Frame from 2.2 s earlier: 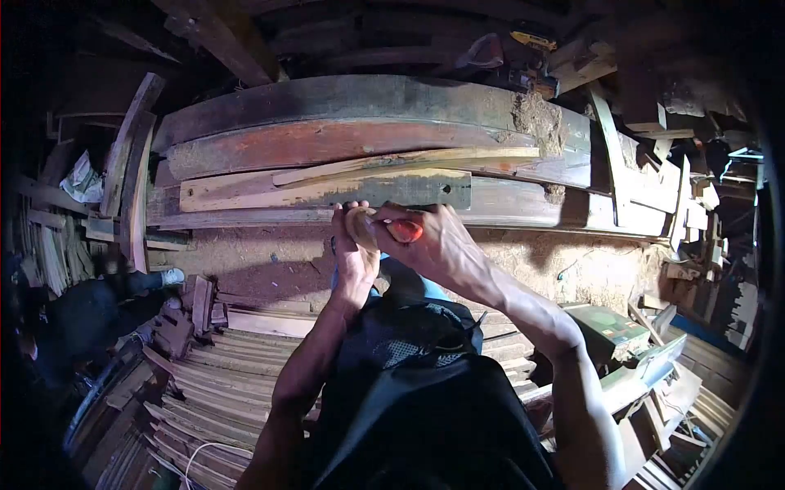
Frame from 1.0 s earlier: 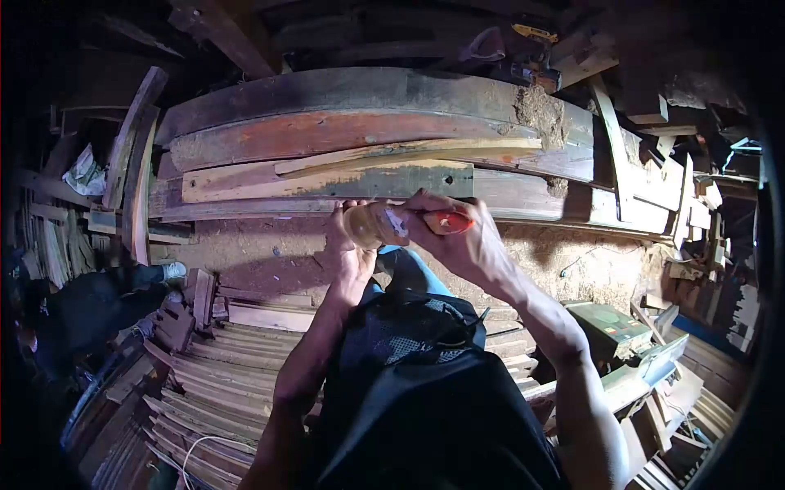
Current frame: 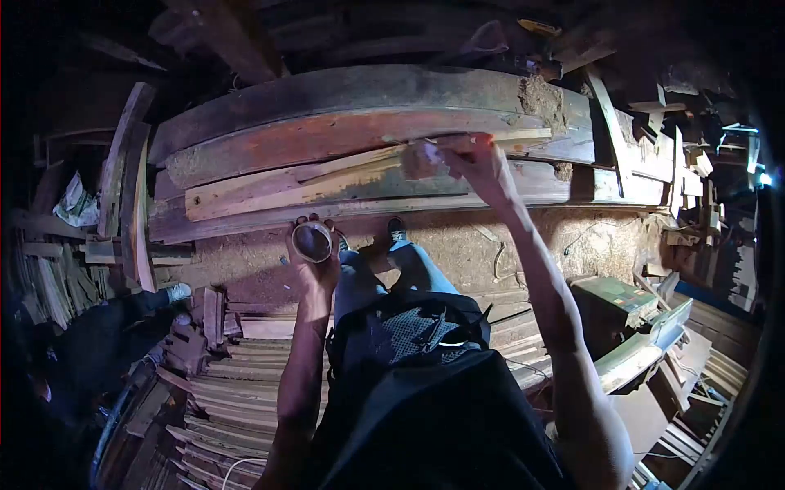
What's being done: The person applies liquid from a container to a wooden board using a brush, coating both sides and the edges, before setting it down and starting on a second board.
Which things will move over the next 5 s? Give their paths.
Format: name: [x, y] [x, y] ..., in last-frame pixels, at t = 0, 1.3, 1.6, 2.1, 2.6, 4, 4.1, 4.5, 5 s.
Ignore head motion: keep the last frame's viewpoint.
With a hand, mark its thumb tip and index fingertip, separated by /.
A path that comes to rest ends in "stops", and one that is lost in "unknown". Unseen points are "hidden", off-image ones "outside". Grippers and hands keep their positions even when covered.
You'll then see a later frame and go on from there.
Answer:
small round cup of varnish: [312, 241] [257, 246] [267, 245] [261, 244] [294, 227] [401, 209] [401, 211] [406, 214] [363, 231]
paintbrush with red-tipped handle: [444, 152] [288, 158] [398, 136] [289, 168] [557, 127] [505, 130] [526, 133] [557, 144] [457, 141]
left hand: [289, 229]/[302, 219] [240, 230]/[251, 221] [248, 232]/[260, 222] [245, 231]/[256, 221] [277, 214]/[289, 203] [389, 193]/[397, 182] [390, 192]/[399, 183] [396, 198]/[403, 188] [350, 219]/[358, 205]
right hand: [443, 155]/[441, 146] [286, 162]/[292, 161] [391, 131]/[395, 136] [287, 173]/[295, 166] [544, 126]/[542, 124] [506, 131]/[502, 128] [531, 134]/[524, 130] [555, 146]/[558, 132] [466, 155]/[465, 144]

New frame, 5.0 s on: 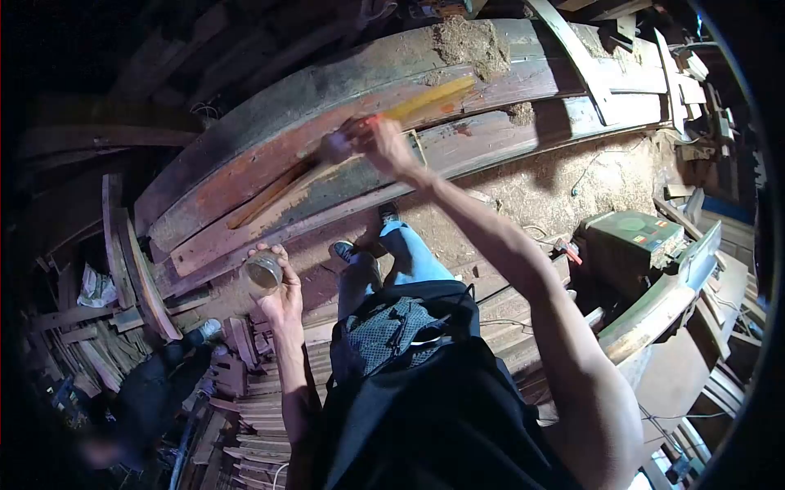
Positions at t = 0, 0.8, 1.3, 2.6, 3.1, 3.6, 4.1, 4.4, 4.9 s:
small round cup of varnish: [261, 273] [241, 318] [230, 318] [251, 290] [277, 259] [281, 261] [280, 259] [284, 255] [278, 266]
paintbrush with red-tipped handle: [347, 138] [226, 236] [321, 150] [448, 90] [272, 291] [272, 293] [263, 288] [270, 273] [285, 261]
left hand: [246, 267]/[250, 252] [227, 313]/[228, 301] [214, 315]/[217, 305] [237, 286]/[239, 272] [251, 255]/[263, 240] [253, 257]/[271, 243] [256, 258]/[271, 244] [260, 252]/[275, 241] [254, 263]/[265, 253]
right hand: [361, 149]/[359, 137] [225, 241]/[221, 230] [325, 157]/[323, 133] [458, 87]/[453, 77] [285, 302]/[259, 291] [274, 300]/[264, 288] [268, 297]/[265, 281] [264, 291]/[264, 268] [291, 254]/[273, 208]

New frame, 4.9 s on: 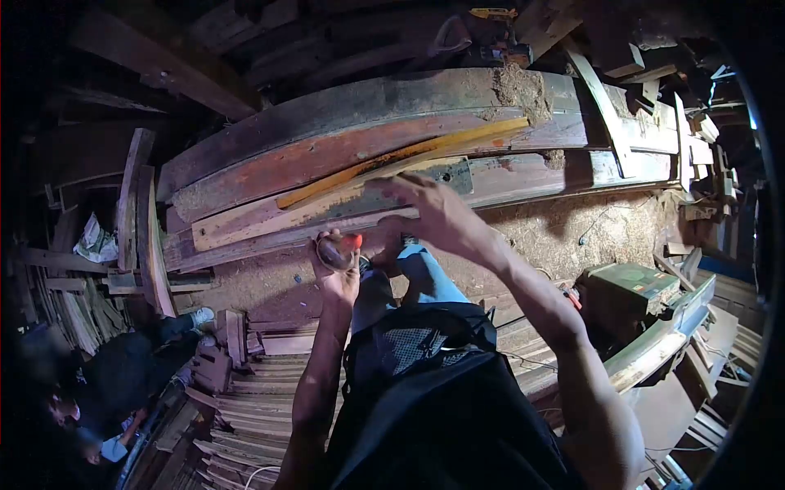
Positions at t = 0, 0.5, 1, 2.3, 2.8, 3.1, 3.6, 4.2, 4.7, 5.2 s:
small round cup of varnish: [334, 251] [326, 261] [330, 267] [355, 249] [367, 243] [362, 246] [347, 253] [338, 251] [308, 276] [275, 292]
paintbrush with red-tipped handle: [342, 247] [329, 265] [331, 271] [375, 241] [395, 238] [396, 234] [379, 234] [365, 250] [429, 192] [301, 192]
left hand: [309, 243]/[324, 235] [305, 256]/[316, 243] [308, 265]/[318, 252] [333, 237]/[347, 227] [329, 233]/[359, 223] [334, 237]/[357, 223] [313, 246]/[340, 230] [307, 245]/[330, 230] [274, 274]/[296, 259] [245, 294]/[267, 276]
right hand: [387, 228]/[376, 183] [425, 150]/[416, 142] [423, 153]/[414, 143] [384, 260]/[375, 221] [394, 255]/[389, 240] [396, 243]/[400, 231] [379, 237]/[381, 235] [367, 259]/[368, 242] [417, 193]/[423, 194] [298, 195]/[302, 188]

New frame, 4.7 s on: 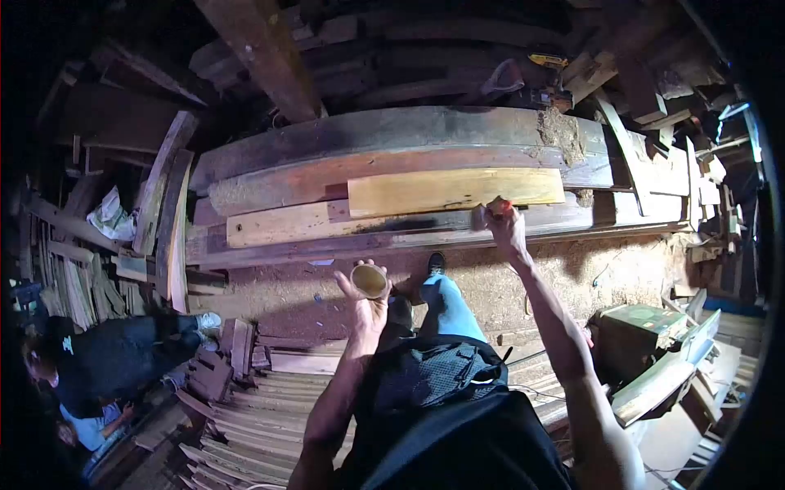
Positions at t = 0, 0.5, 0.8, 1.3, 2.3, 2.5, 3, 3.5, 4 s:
small round cup of varnish: [369, 281] [332, 292] [333, 283] [328, 274] [332, 270] [325, 278] [312, 301] [303, 305] [310, 281]
paintbrush with red-tipped handle: [492, 212] [370, 197] [459, 196] [456, 184] [453, 176] [358, 183] [351, 229] [364, 203] [456, 136]
left hand: [333, 274]/[359, 262] [297, 291]/[325, 275] [300, 280]/[327, 266] [296, 273]/[319, 258] [309, 267]/[327, 250] [301, 276]/[320, 256] [284, 297]/[305, 279] [281, 301]/[296, 286] [293, 276]/[305, 259]
right hand: [482, 212]/[486, 214] [368, 199]/[371, 193] [464, 195]/[464, 192] [453, 185]/[456, 180] [448, 179]/[453, 173] [357, 189]/[360, 182] [354, 239]/[354, 229] [359, 224]/[355, 218] [453, 142]/[453, 136]

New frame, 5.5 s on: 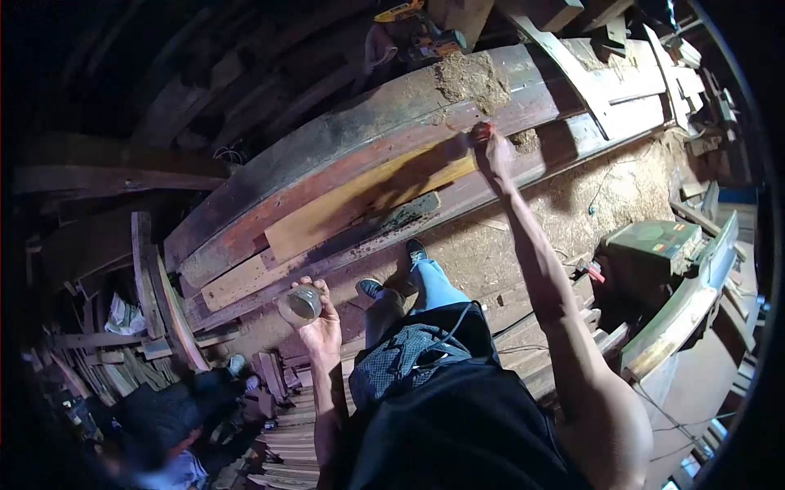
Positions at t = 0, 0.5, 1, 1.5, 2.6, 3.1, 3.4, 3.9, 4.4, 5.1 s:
small round cup of varnish: [300, 304] [318, 297] [328, 287] [349, 258] [338, 280] [324, 295] [325, 299] [331, 295] [354, 296] [397, 299]
paintbrush with red-tipped handle: [480, 135] [382, 199] [467, 142] [367, 290] [349, 273] [326, 294] [328, 298] [331, 297] [352, 298] [396, 300]
curved light wooden board: [373, 191] [373, 191] [373, 191] [373, 191] [373, 191] [376, 191] [377, 190] [380, 192] [401, 201] [536, 213]
left hand: [283, 302]/[294, 284] [301, 297]/[310, 277] [308, 286]/[322, 269] [315, 261]/[340, 241] [307, 278]/[329, 265] [294, 295]/[309, 279] [295, 299]/[310, 284] [305, 295]/[318, 278] [325, 285]/[346, 274] [369, 271]/[397, 276]
right hand: [481, 134]/[481, 132] [383, 199]/[384, 193] [473, 140]/[473, 134] [382, 301]/[367, 288] [388, 234]/[379, 206] [449, 169]/[445, 182] [453, 176]/[448, 178] [453, 178]/[442, 183] [468, 203]/[458, 207] [591, 282]/[582, 271]

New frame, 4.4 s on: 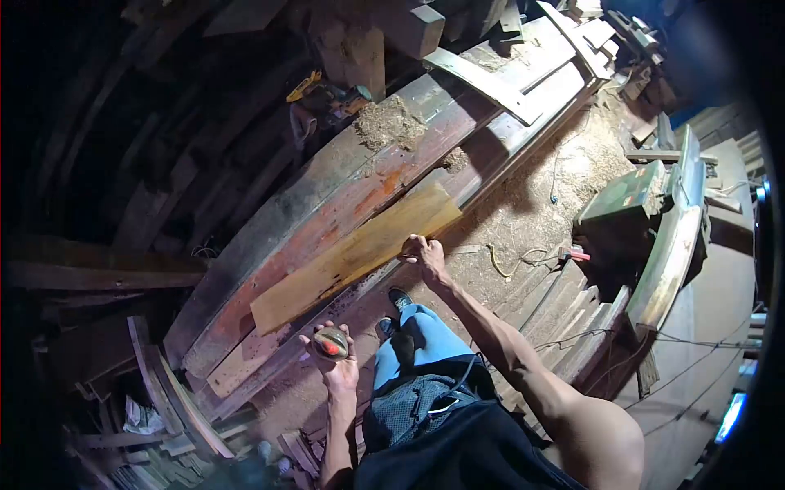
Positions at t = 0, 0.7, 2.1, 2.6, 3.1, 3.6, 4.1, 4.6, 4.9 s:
small round cup of varnish: [330, 344] [364, 334] [473, 226] [472, 222] [445, 239] [391, 303] [390, 311] [333, 381] [300, 413]
paintbrush with red-tipped handle: [329, 345] [364, 335] [473, 231] [474, 227] [449, 244] [400, 309] [395, 316] [339, 377] [299, 408]
curved light wooden board: [358, 254] [475, 220] [528, 94] [515, 90] [500, 95] [497, 91] [490, 91] stops
left hand: [302, 340]/[317, 326] [332, 316]/[357, 313] [444, 214]/[465, 206] [442, 210]/[465, 202] [409, 240]/[431, 222] [353, 312]/[371, 288] [360, 322]/[369, 297] [309, 394]/[313, 375] [279, 425]/[284, 408]
right hand: [414, 234]/[408, 242] [554, 260]/[542, 254] [552, 125]/[541, 124] [542, 122]/[532, 123] [531, 137]/[522, 138] [530, 137]/[522, 141] [522, 130]/[512, 133] [402, 208]/[396, 209] [298, 354]/[291, 340]

